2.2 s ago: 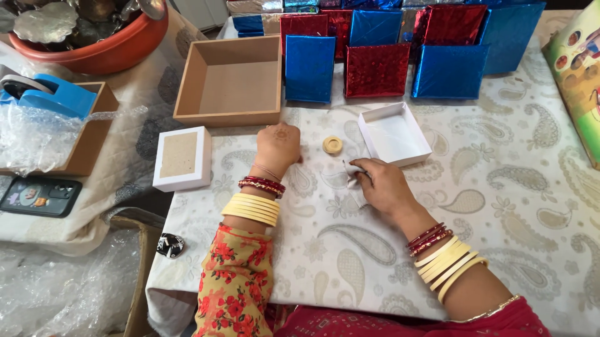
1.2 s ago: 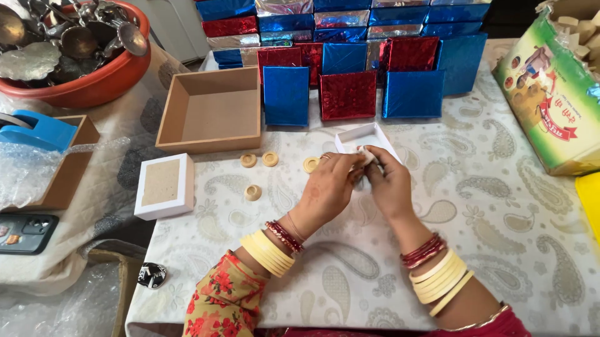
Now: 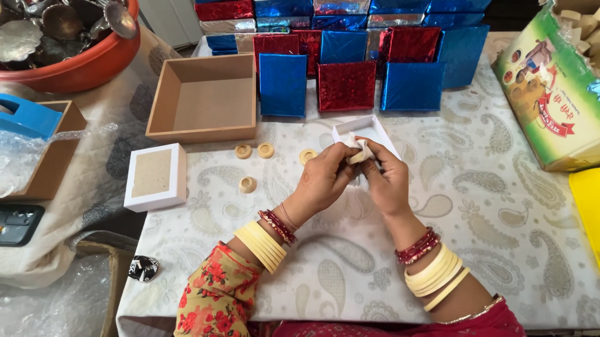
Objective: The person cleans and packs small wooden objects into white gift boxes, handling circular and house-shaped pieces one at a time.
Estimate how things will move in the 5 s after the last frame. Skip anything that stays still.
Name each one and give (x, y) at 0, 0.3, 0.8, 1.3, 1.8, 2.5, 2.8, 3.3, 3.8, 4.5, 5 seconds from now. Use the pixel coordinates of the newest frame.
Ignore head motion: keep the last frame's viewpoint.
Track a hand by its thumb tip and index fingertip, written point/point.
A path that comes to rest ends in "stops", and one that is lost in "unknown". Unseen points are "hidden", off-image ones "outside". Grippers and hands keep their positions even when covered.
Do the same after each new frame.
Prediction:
white wiping cloth: (357, 145) (358, 154) (361, 150) (348, 157) (361, 153) (331, 179) (331, 178) (329, 177) (331, 178) (347, 162) (331, 167)
round wooden disc: (357, 157) (351, 158) (352, 151) (351, 151) (351, 152) (311, 148) (311, 150) stops
left hand: (352, 165)/(352, 152) (351, 168)/(346, 156) (350, 160)/(346, 145) (337, 158)/(338, 148) (347, 161)/(343, 154) (307, 147)/(302, 139) (320, 154)/(305, 141) (316, 165)/(302, 144) (264, 149)/(270, 144) (341, 165)/(339, 160) (331, 180)/(327, 171)
right hand: (363, 159)/(358, 140) (365, 161)/(360, 140) (371, 157)/(363, 136) (364, 157)/(354, 138) (358, 158)/(357, 140) (338, 184)/(331, 173) (338, 184)/(331, 173) (337, 184)/(331, 173) (339, 182)/(331, 172) (355, 167)/(346, 142) (343, 170)/(328, 157)

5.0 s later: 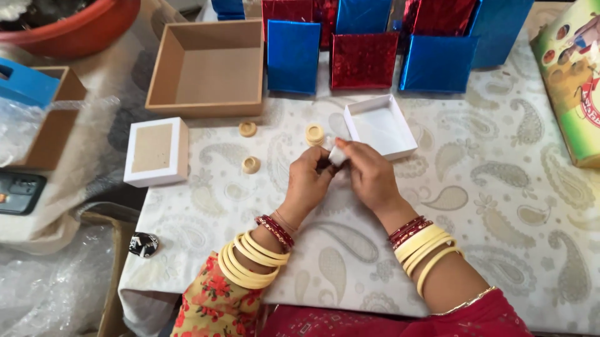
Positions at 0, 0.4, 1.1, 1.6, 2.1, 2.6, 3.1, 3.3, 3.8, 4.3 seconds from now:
white wiping cloth: (337, 154) (352, 154) (346, 155) (346, 157) (344, 169) (343, 170) (338, 168) (336, 169) (334, 159) (342, 152)
round wooden disc: hidden (341, 157) (333, 158) (332, 160) (302, 127) (314, 134) stops
round wooden disc: (250, 165) (250, 165) (250, 165) (250, 165) (250, 165) (250, 165) (248, 166) (270, 160) (323, 164) (338, 161)
left hand: (336, 167)/(333, 157) (341, 167)/(338, 157) (333, 163)/(330, 152) (331, 163)/(331, 152) (299, 129)/(294, 122) (311, 128)/(302, 120) (253, 171)/(239, 156) (278, 163)/(265, 151) (338, 170)/(332, 162) (340, 171)/(332, 166)
right hand: (350, 159)/(335, 143) (356, 159)/(348, 142) (349, 160)/(345, 144) (349, 162)/(343, 146) (343, 164)/(340, 152) (343, 167)/(339, 155) (340, 167)/(336, 155) (334, 168)/(335, 152) (342, 166)/(333, 146) (350, 166)/(342, 144)

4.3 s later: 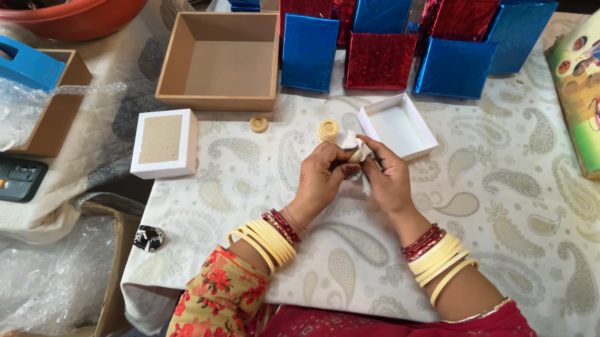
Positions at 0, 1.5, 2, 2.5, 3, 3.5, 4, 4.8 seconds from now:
white wiping cloth: (356, 148) (356, 161) (367, 162) (365, 159) (353, 165) (351, 168) (359, 156) (354, 156)
round wooden disc: (354, 156) hidden (347, 161) (345, 153) (304, 137) stops
left hand: (354, 167)/(347, 161) (345, 169)/(345, 160) (347, 169)/(346, 159) (345, 160)/(349, 145) (303, 140)/(296, 131) (274, 126)/(257, 112) (348, 179)/(347, 143) (352, 166)/(344, 162)
right hand: (364, 162)/(357, 139) (365, 168)/(357, 150) (360, 167)/(357, 152) (361, 162)/(360, 149) (350, 169)/(351, 160) (349, 172)/(348, 162) (361, 159)/(360, 134) (368, 162)/(356, 146)

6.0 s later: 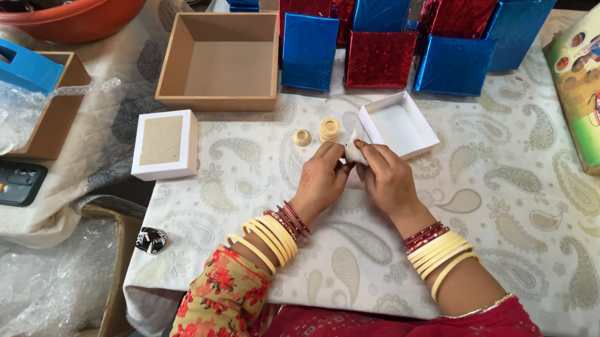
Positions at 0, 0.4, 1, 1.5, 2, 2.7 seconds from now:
round wooden disc: hidden (342, 152) (316, 133) (301, 134) (301, 134) hidden
left hand: (348, 164)/(345, 156) (337, 156)/(341, 144) (313, 132)/(310, 125) (298, 132)/(294, 129) (302, 130)/(294, 120) (332, 137)/(322, 116)
right hand: (363, 161)/(358, 143) (359, 163)/(356, 144) (358, 155)/(362, 155) stops

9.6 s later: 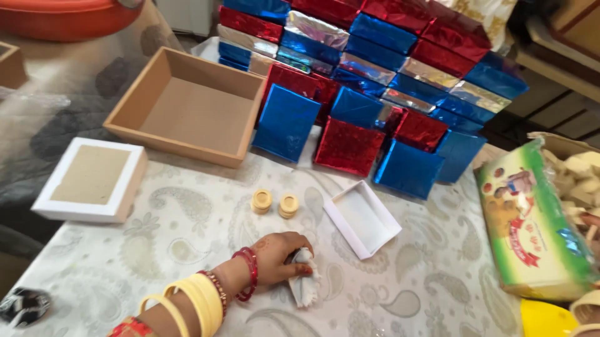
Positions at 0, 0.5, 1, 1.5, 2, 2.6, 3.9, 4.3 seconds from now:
white wiping cloth: (303, 279) (305, 268) (312, 258) (309, 265) (304, 265) (354, 261) (333, 256) (359, 239)
small white open box: (362, 219) (362, 219) (362, 219) (362, 219) (362, 219) (362, 219) (362, 219) (360, 200)
house-shaped wooden piece: hidden hidden hidden (468, 274) (319, 272) (314, 275) (319, 257) (321, 256)
house-shaped wooden piece: hidden outside (547, 249) (421, 267) stops
left hand: (307, 270)/(306, 253) (311, 261)/(311, 242) (318, 252)/(316, 236) (312, 258)/(317, 244) (287, 254)/(298, 244) (314, 288)/(312, 260) (310, 271)/(301, 271) (312, 273)/(303, 265)
right hand: (591, 194)/(574, 167) outside (532, 255)/(544, 235) (454, 272)/(468, 255) (327, 277)/(322, 259) (356, 262)/(354, 247) (330, 254)/(326, 241) (357, 240)/(352, 228)

